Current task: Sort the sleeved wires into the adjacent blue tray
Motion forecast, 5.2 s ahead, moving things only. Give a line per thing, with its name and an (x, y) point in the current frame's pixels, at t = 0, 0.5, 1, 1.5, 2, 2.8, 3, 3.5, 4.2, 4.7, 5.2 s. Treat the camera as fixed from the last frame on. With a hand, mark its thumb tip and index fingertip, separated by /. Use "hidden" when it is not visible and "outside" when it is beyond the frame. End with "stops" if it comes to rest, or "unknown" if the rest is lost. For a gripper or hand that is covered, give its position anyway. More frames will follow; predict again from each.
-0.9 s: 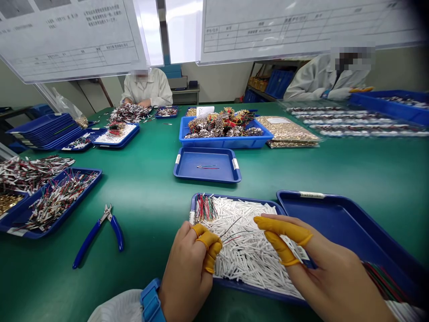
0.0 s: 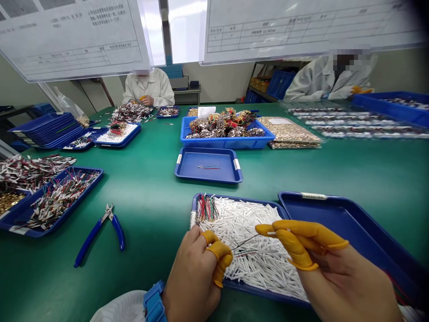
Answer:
three-lead wire assembly with white sleeves: (241, 246) (240, 242) (242, 246) (239, 249) (245, 248) (244, 249) (245, 253) (240, 262) (421, 297) hidden hidden
left hand: (221, 257)/(231, 260) (225, 254)/(234, 257) (230, 258)/(238, 260) (241, 268)/(239, 273) (243, 269)/(241, 275) (233, 267)/(233, 291) (249, 281)/(240, 266) (235, 271)/(243, 292) (248, 279)/(248, 254) (191, 211)/(194, 212) (204, 204)/(199, 199)
right hand: (275, 235)/(270, 228) (271, 233)/(264, 206) (256, 236)/(256, 212) (240, 245)/(238, 220) (238, 249)/(235, 225) (240, 254)/(240, 243) (243, 254)/(245, 243) (246, 257)/(250, 258) (375, 258)/(387, 279) (333, 244)/(324, 246) (209, 205)/(212, 198)

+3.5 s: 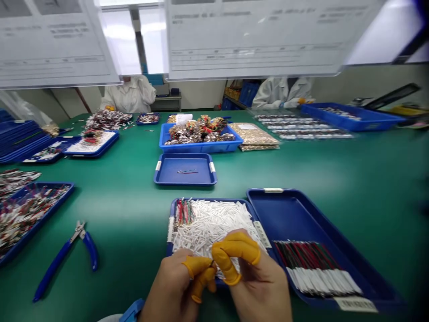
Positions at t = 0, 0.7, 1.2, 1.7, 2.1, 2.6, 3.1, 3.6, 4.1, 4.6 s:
three-lead wire assembly with white sleeves: (214, 260) (351, 267) hidden hidden hidden hidden hidden hidden hidden hidden
three-lead wire assembly with white sleeves: hidden hidden hidden hidden hidden hidden hidden (204, 218) (205, 221) (210, 246)
bunch of red, green and black wires: (184, 213) (184, 213) (184, 213) (191, 209) (203, 213) (213, 213) (216, 214) (212, 216) stops
left hand: (211, 270)/(219, 288) (220, 275)/(221, 252) (173, 217)/(177, 217) (186, 208)/(182, 204) (198, 207)/(193, 206) (202, 214)/(195, 219) (188, 217)/(186, 217) (205, 213)/(203, 216) (204, 210)/(202, 225) (212, 265)/(207, 277)
right hand: (219, 254)/(220, 254) (320, 241)/(329, 257) (292, 233)/(286, 236) (191, 209)/(194, 202) (203, 207)/(205, 205) (221, 222)/(225, 224) (222, 224)/(222, 221) (212, 225)/(209, 220) (211, 232)/(211, 233) (220, 239)/(215, 227)

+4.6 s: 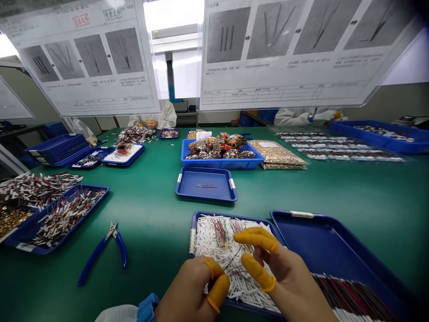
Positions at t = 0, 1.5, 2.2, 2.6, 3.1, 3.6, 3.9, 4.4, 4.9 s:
three-lead wire assembly with white sleeves: (230, 261) (234, 272) (213, 246) (224, 254) (224, 255) (228, 256) (229, 256) (231, 258) (231, 263)
left hand: (232, 279)/(227, 293) (232, 286)/(221, 308) (209, 245)/(211, 252) (210, 274)/(218, 276) (209, 278)/(217, 280) (208, 280)/(219, 282) (209, 282)/(219, 283) (215, 282)/(222, 288) (217, 284)/(222, 293)
right hand: (240, 254)/(235, 242) (238, 269)/(244, 277) (228, 278)/(227, 293) (240, 251)/(237, 243) (242, 246)/(242, 234) (249, 248)/(248, 235) (250, 248)/(247, 237) (254, 251)/(247, 240) (238, 259)/(235, 241)

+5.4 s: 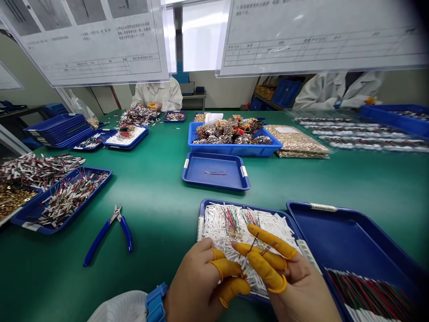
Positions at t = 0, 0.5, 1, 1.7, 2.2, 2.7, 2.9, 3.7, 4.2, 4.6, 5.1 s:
three-lead wire assembly with white sleeves: (247, 258) (239, 252) (244, 256) outside (421, 320) hidden hidden hidden hidden hidden hidden
three-lead wire assembly with white sleeves: hidden hidden hidden hidden hidden hidden (232, 226) (236, 245) (244, 252) (249, 255) (259, 270)
left hand: (254, 284)/(244, 285) (236, 271)/(239, 277) (249, 285)/(245, 271) (244, 287)/(251, 274) (241, 278)/(255, 274) (229, 260)/(238, 262) (225, 257)/(235, 255) (229, 261)/(233, 267) (233, 262)/(237, 266) (246, 271)/(246, 282) (246, 279)/(245, 297)
right hand: (246, 256)/(248, 230) (235, 263)/(226, 236) (241, 268)/(242, 258) (411, 287)/(426, 305) (413, 300)/(426, 318) (260, 233)/(252, 234) (244, 229)/(241, 235) (251, 251)/(250, 253) (252, 249)/(256, 250) (253, 250)/(260, 247) (274, 234)/(276, 239)

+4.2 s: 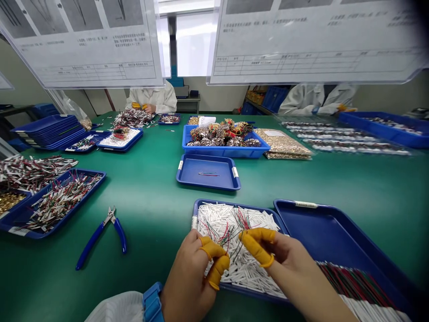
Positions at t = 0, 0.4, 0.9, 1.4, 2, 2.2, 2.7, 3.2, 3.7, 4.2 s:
three-lead wire assembly with white sleeves: (234, 248) (238, 250) (247, 263) (247, 259) (244, 262) (237, 251) (236, 257) (235, 257) (217, 233) (227, 242)
left hand: (224, 257)/(228, 262) (235, 265)/(235, 275) (235, 272)/(234, 288) (236, 271)/(236, 287) (237, 273)/(237, 299) (228, 264)/(229, 279) (228, 266)/(230, 285) (229, 269)/(229, 287) (216, 249)/(218, 257) (221, 257)/(223, 264)
right hand: (241, 244)/(245, 245) (242, 245)/(248, 242) (260, 229)/(262, 234) (257, 240)/(256, 242) (251, 237)/(249, 242) (261, 231)/(258, 228) (258, 230)/(260, 228) (243, 239)/(241, 244) (256, 270)/(243, 274) (244, 242)/(237, 237)

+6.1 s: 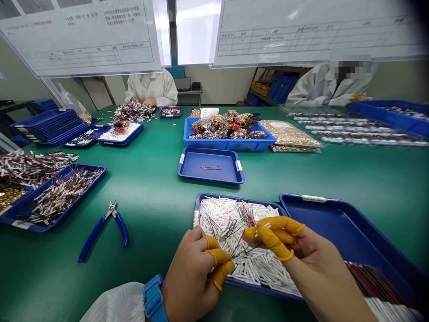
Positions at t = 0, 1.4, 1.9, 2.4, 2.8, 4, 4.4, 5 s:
three-lead wire assembly with white sleeves: (239, 248) (232, 237) (236, 251) (240, 255) (233, 252) (246, 255) outside (423, 307)
left hand: (229, 261)/(234, 270) (226, 247)/(227, 252) (236, 259)/(233, 262) (249, 287)/(246, 283) (240, 263)/(240, 278) (241, 271)/(237, 273) (194, 235)/(217, 235) (216, 241)/(240, 248)

